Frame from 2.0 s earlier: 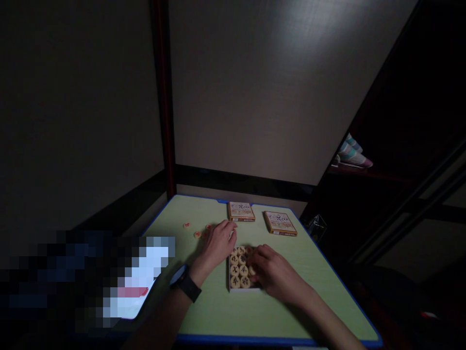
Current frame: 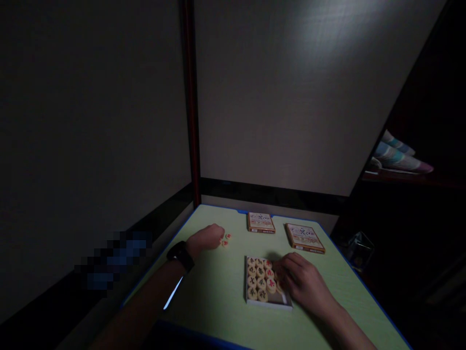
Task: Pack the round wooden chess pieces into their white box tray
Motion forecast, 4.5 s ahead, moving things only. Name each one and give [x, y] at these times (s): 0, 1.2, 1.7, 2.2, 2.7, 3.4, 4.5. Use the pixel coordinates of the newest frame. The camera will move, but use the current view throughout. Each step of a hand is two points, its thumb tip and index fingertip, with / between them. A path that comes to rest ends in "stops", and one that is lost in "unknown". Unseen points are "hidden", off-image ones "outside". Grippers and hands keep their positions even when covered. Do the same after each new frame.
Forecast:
round wooden chess piece with red character: hidden hidden hidden hidden hidden [235, 222] [254, 240]
round wooden chess piece with red character: [225, 243] [225, 243] [226, 245] [220, 241] [229, 241] [239, 246] hidden
left hand: [215, 239]/[219, 243] [219, 233]/[223, 235] [207, 242]/[213, 242] [212, 245]/[211, 248] [211, 241]/[214, 244] [235, 223]/[238, 221] [253, 242]/[257, 237]
right hand: [283, 269]/[277, 273] [285, 266]/[279, 270] [230, 248]/[224, 245] [222, 243]/[219, 244] [231, 243]/[226, 241] [238, 252]/[241, 246] unknown

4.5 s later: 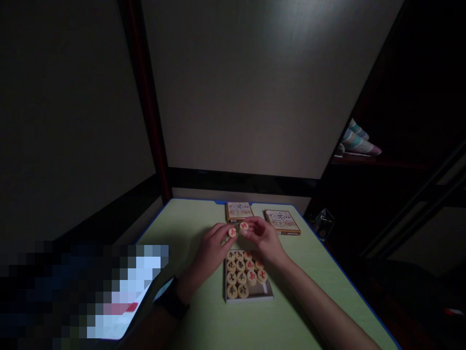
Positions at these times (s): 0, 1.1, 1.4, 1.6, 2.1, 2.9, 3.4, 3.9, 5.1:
round wooden chess piece with red character: [232, 232] [252, 270] [256, 285] [255, 288] [252, 291] [253, 289] [253, 289] hidden hidden
round wooden chess piece with red character: hidden [253, 222] [251, 225] [250, 225] [249, 225] [249, 225] [251, 225] [252, 225] [241, 232]
round wooden chess piece with red character: [203, 241] [203, 241] [203, 241] [203, 241] [203, 241] [208, 240] [211, 240] hidden [254, 289]
round wooden chess piece with red character: hidden [218, 239] [218, 239] [218, 239] [218, 239] [218, 239] [218, 239] [218, 239] [231, 233]
left hand: [232, 235]/[236, 229] [253, 275]/[257, 271] [262, 304]/[258, 284] [262, 305]/[258, 283] [258, 288]/[260, 293] [221, 239]/[225, 241] [212, 242]/[213, 245] unknown

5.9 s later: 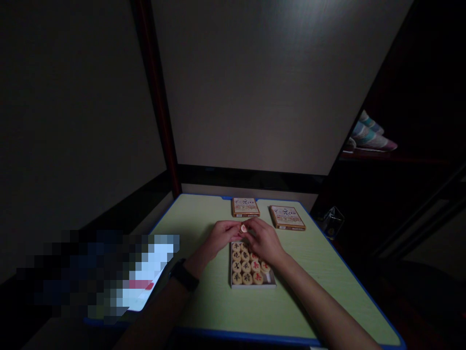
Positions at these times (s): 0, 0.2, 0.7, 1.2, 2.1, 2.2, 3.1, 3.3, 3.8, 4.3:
round wooden chess piece with red character: [244, 228] [244, 230] [254, 247] [268, 270] [272, 276] [273, 277] [268, 278] stops
printed chess box lid: [288, 218] [288, 218] [288, 218] [288, 218] [288, 218] [288, 218] [288, 218] [288, 218] [286, 216] [264, 232]
left hand: [247, 227]/[247, 227] [248, 230]/[247, 229] [246, 232]/[244, 225] [247, 234]/[247, 230] [247, 239]/[251, 239] [247, 239]/[251, 240] [236, 234]/[240, 239] [238, 236]/[240, 240] [240, 237]/[241, 244] [235, 223]/[239, 230]
right hand: [244, 232]/[241, 228] [243, 233]/[241, 229] [242, 234]/[236, 227] [264, 274]/[258, 267] [267, 286]/[261, 271] [266, 287]/[262, 271] [264, 287]/[261, 275] [263, 288]/[262, 279] [274, 216]/[282, 209] [257, 233]/[257, 226]

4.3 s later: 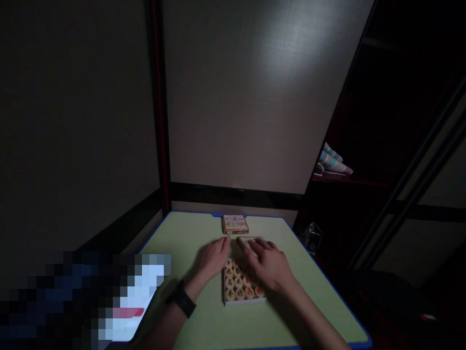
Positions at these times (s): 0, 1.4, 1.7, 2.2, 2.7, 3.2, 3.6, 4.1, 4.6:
printed chess box lid: [254, 248] [240, 279] [240, 280] [239, 265] [235, 219] [237, 222] [241, 258] [243, 266] [247, 265]
closed printed chess box: [235, 225] [235, 225] [235, 225] [235, 225] [235, 225] [238, 232] [244, 279] [245, 289] [248, 287]
left hand: [227, 240]/[230, 247] [239, 281]/[230, 260] [229, 290]/[223, 270] [229, 269]/[224, 250] [229, 223]/[229, 221] [229, 225]/[230, 222] [233, 264]/[233, 252] [233, 291]/[236, 253] [236, 290]/[236, 253]
right hand: [248, 249]/[248, 242] [249, 274]/[251, 258] [253, 288]/[251, 271] [253, 273]/[250, 255] [243, 219]/[243, 219] [248, 225]/[245, 222] [257, 260]/[250, 254] [251, 291]/[255, 257] [255, 284]/[257, 255]

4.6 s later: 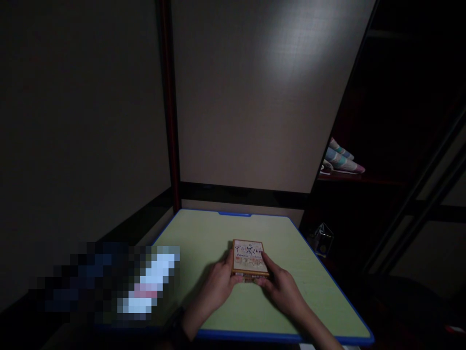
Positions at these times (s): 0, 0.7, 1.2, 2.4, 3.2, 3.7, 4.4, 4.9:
printed chess box lid: [250, 258] [253, 256] [252, 257] [246, 240] stops
closed printed chess box: [249, 277] [251, 276] [249, 276] [246, 257] stops
left hand: [239, 280]/[240, 247] [236, 291]/[241, 236] [239, 289]/[241, 237] unknown
right hand: [257, 277]/[260, 250] [259, 280]/[255, 244] [255, 280]/[255, 244] [254, 260]/[256, 237] [257, 258]/[255, 240] [258, 260]/[262, 238] [256, 259]/[252, 249] [258, 257]/[254, 249]

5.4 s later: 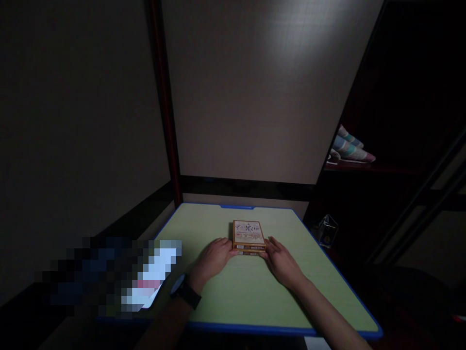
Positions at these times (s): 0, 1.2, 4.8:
right hand: [260, 253]/[257, 242] [260, 255]/[259, 244] [271, 237]/[271, 255]

